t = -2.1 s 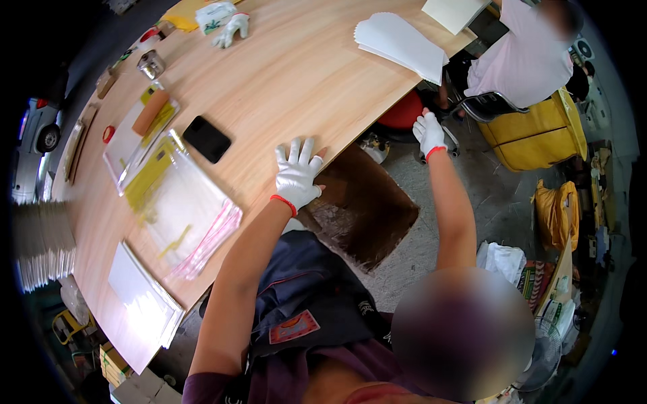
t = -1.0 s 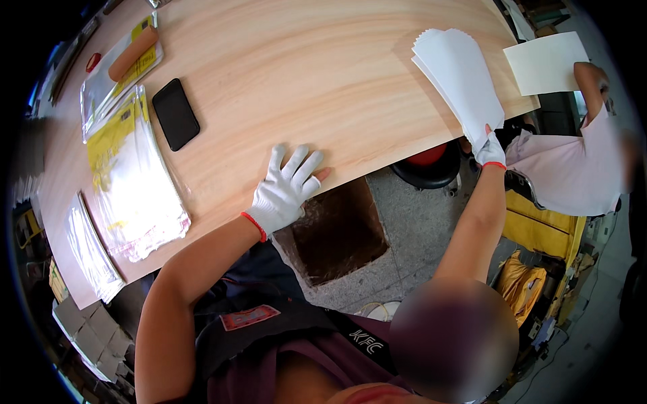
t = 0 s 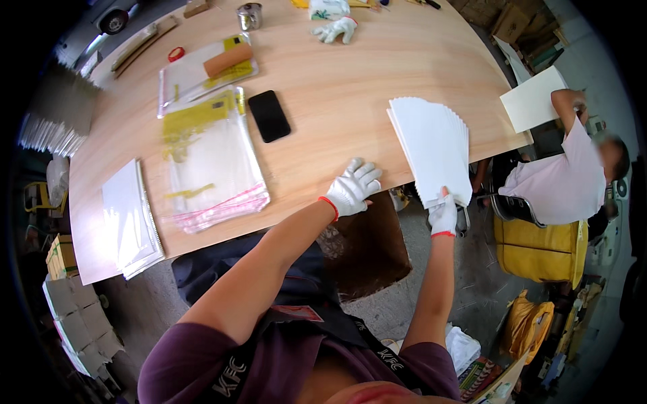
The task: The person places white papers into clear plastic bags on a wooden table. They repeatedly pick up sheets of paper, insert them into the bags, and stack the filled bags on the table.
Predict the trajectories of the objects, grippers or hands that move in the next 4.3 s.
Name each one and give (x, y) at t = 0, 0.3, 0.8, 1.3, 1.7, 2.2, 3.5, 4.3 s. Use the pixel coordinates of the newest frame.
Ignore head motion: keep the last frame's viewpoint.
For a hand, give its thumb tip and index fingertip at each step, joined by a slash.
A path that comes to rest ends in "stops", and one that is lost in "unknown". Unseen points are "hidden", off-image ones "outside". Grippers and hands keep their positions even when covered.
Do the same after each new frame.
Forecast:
fanned stack of white papers: (433, 147) (389, 151) (372, 139) (363, 137) stops
white paper sheet: hidden hidden hidden hidden (355, 151) (359, 151) (274, 209) (264, 222)
clear plastic bag with yellow header: (212, 159) (212, 159) (212, 159) (212, 159) (212, 159) (212, 159) (214, 159) (199, 178)
left hand: (368, 204)/(380, 183) (309, 261)/(319, 245) (242, 279)/(238, 265) (238, 277)/(233, 264) (238, 280)/(237, 265) (205, 216)/(203, 196) (193, 191)/(200, 179) (193, 215)/(189, 198)
right hand: (447, 192)/(443, 187) (404, 190)/(403, 186) (384, 175)/(378, 170) (383, 175)/(377, 179) (368, 195)/(368, 205) (366, 202)/(366, 205) (321, 246)/(315, 233) (307, 259)/(303, 254)

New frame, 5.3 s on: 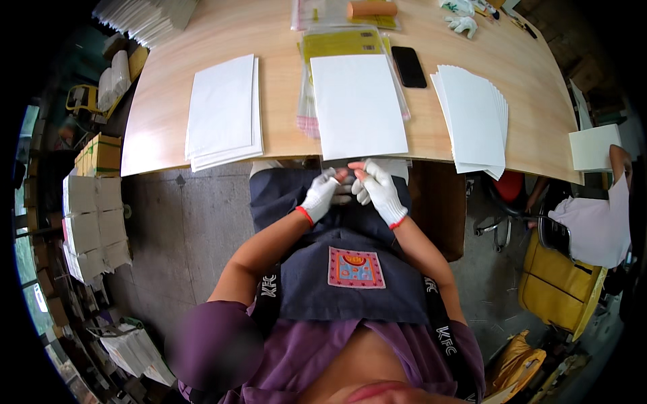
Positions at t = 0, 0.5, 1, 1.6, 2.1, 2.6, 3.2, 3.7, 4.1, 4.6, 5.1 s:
white paper sheet: (358, 105) (362, 105) (356, 106) (354, 111) (355, 110) (351, 118) (225, 99) (233, 108) stops
clear plastic bag with yellow header: (355, 95) (360, 96) (355, 97) (353, 101) (355, 100) (350, 106) (225, 96) (232, 106) stops
white paper sheet: hidden hidden hidden hidden hidden hidden hidden hidden hidden (471, 124) (464, 140)
thin adhesive backing strip: hidden hidden (324, 166) (446, 189) hidden hidden hidden hidden hidden hidden hidden
left hand: (341, 172)/(345, 174) (316, 162)/(320, 165) (309, 163)/(314, 166) (311, 168)/(314, 173) (317, 170)/(320, 163) (311, 161)/(310, 155) (193, 149)/(190, 141) (205, 140)/(195, 131) (281, 88)/(292, 72) (299, 66)/(307, 61) (367, 116)/(372, 106)
right hand: (358, 172)/(351, 168) (333, 176)/(334, 173) (341, 172)/(339, 167) (456, 208)/(454, 204) (390, 178)/(393, 163) (400, 161)/(396, 168) (264, 131)/(270, 124) (266, 147)/(275, 132) (391, 157)/(387, 150) (461, 166)/(457, 170) (462, 179)/(453, 181)

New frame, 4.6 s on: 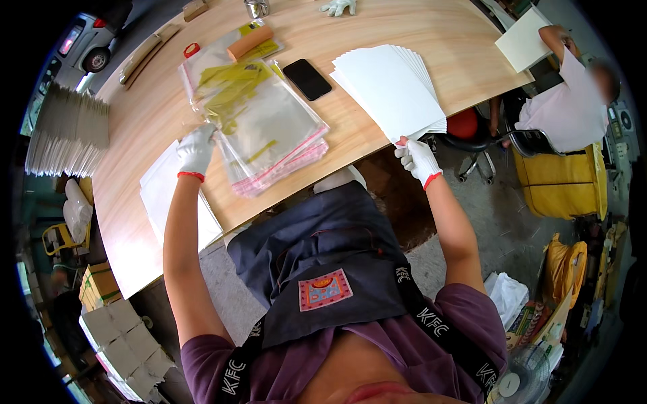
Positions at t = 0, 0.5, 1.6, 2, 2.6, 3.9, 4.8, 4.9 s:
white paper sheet: (387, 95) (390, 113) (329, 169) (326, 173) (326, 181) (272, 147) (273, 160) (273, 163)
clear plastic bag with yellow header: (261, 119) (262, 121) (261, 124) (260, 126) (276, 139) (266, 140) (267, 150) (267, 153)
left hand: (209, 139)/(213, 130) (287, 151)/(287, 137) (240, 153)/(251, 141) (239, 171)/(248, 152) (303, 172)/(290, 158) (269, 213)/(275, 213) (264, 221)/(260, 220) (259, 223)/(259, 221)
right hand: (400, 139)/(398, 144) (408, 149)/(400, 156) (383, 194)/(376, 186) (377, 200)/(369, 190) (376, 214)/(367, 208) (306, 204)/(305, 204) (335, 175)/(341, 174) (342, 168)/(351, 169)

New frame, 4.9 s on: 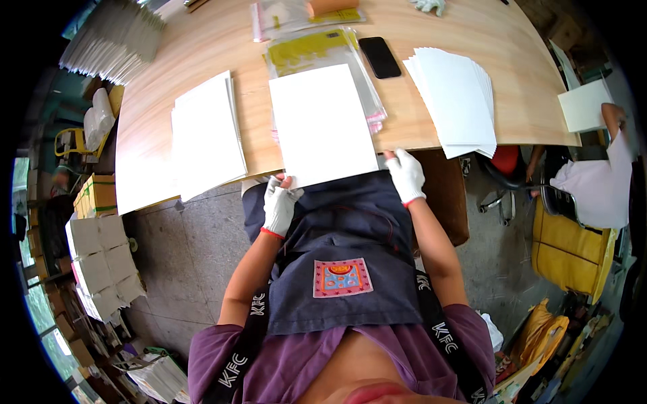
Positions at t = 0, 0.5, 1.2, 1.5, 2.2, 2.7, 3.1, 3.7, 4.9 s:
white paper sheet: (322, 124) (219, 114) (210, 132) stops
clear plastic bag with yellow header: (320, 112) (218, 112) (210, 132) stops
white paper sheet: hidden hidden (452, 103) (453, 104) (391, 168) (380, 155) (380, 152) (348, 112) (335, 107)
clear plastic bag with yellow header: hidden (326, 83) (326, 83) (326, 83) (320, 79) (324, 80) (329, 90) (342, 100) (331, 97)
left hand: (287, 178)/(287, 175) (192, 182)/(191, 173) (194, 176)/(180, 163) (292, 138)/(293, 120) (294, 124)/(306, 113) (294, 117)/(311, 106) (311, 129)/(298, 104) (354, 167)/(358, 161) (300, 174)/(303, 177)
right hand: (387, 155)/(394, 160) (281, 146)/(282, 148) (456, 152)/(452, 153) (451, 140)/(449, 143) (452, 185)/(444, 172) (426, 194)/(422, 184) (420, 199)/(416, 191) (383, 169)/(373, 159) (445, 221)/(446, 219)

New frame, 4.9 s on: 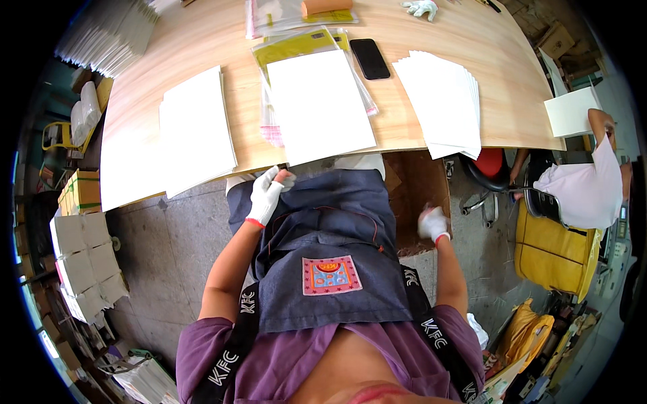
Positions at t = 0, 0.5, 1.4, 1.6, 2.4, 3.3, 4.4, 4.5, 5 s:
white paper sheet: (319, 106) (314, 112) (196, 122) (196, 131) stops
clear plastic bag with yellow header: (316, 96) (311, 101) (196, 122) (196, 131) stops
white paper sheet: hidden hidden hidden hidden (436, 103) (377, 157) (362, 146) (356, 150) (333, 150)
clear plastic bag with yellow header: hidden hidden (309, 82) (309, 82) (309, 82) (303, 77) (307, 84) (307, 88) (315, 118)
left hand: (284, 173)/(287, 176) (289, 175)/(285, 177) (170, 183)/(163, 172) (184, 181)/(173, 167) (216, 154)/(205, 131) (289, 126)/(291, 113) (281, 129)/(291, 112) (291, 131)/(281, 113) (331, 168)/(337, 161)
right hand: (428, 219)/(429, 217) (366, 164)/(369, 152) (241, 157)/(247, 163) (251, 171)/(257, 176) (431, 138)/(427, 141) (438, 185)/(426, 165) (393, 194)/(389, 184) (391, 199)/(385, 192) (359, 199)/(355, 189)

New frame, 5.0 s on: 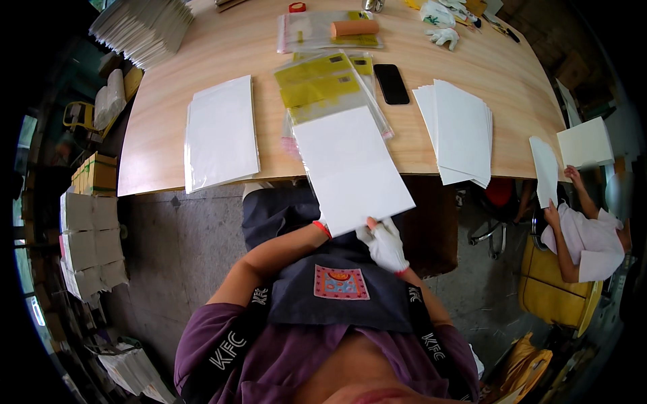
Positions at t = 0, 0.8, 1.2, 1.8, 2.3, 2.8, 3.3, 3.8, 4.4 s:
white paper sheet: (352, 169) (335, 127) (332, 133) (325, 141) (283, 126) (228, 130) (222, 132) stops
clear plastic bag with yellow header: (338, 137) (332, 117) (331, 124) (324, 130) (282, 124) (227, 130) (222, 132) stops
white paper sheet: hidden hidden hidden hidden hidden hidden (450, 133) (446, 149) (375, 205)
left hand: (348, 187)/(354, 181) (304, 186)/(309, 188) (298, 193)/(299, 195) (294, 191)/(291, 185) (241, 178)/(240, 166) (200, 179)/(195, 165) (226, 160)/(220, 142) (322, 151)/(327, 133) (304, 147)/(307, 141)
right hand: (372, 218)/(368, 209) (311, 192)/(314, 188) (438, 226)/(440, 223) (370, 182)/(378, 184) (335, 175)/(335, 176) (310, 158)/(310, 158) (445, 167)/(438, 168) (447, 190)/(440, 192) (437, 218)/(426, 198)

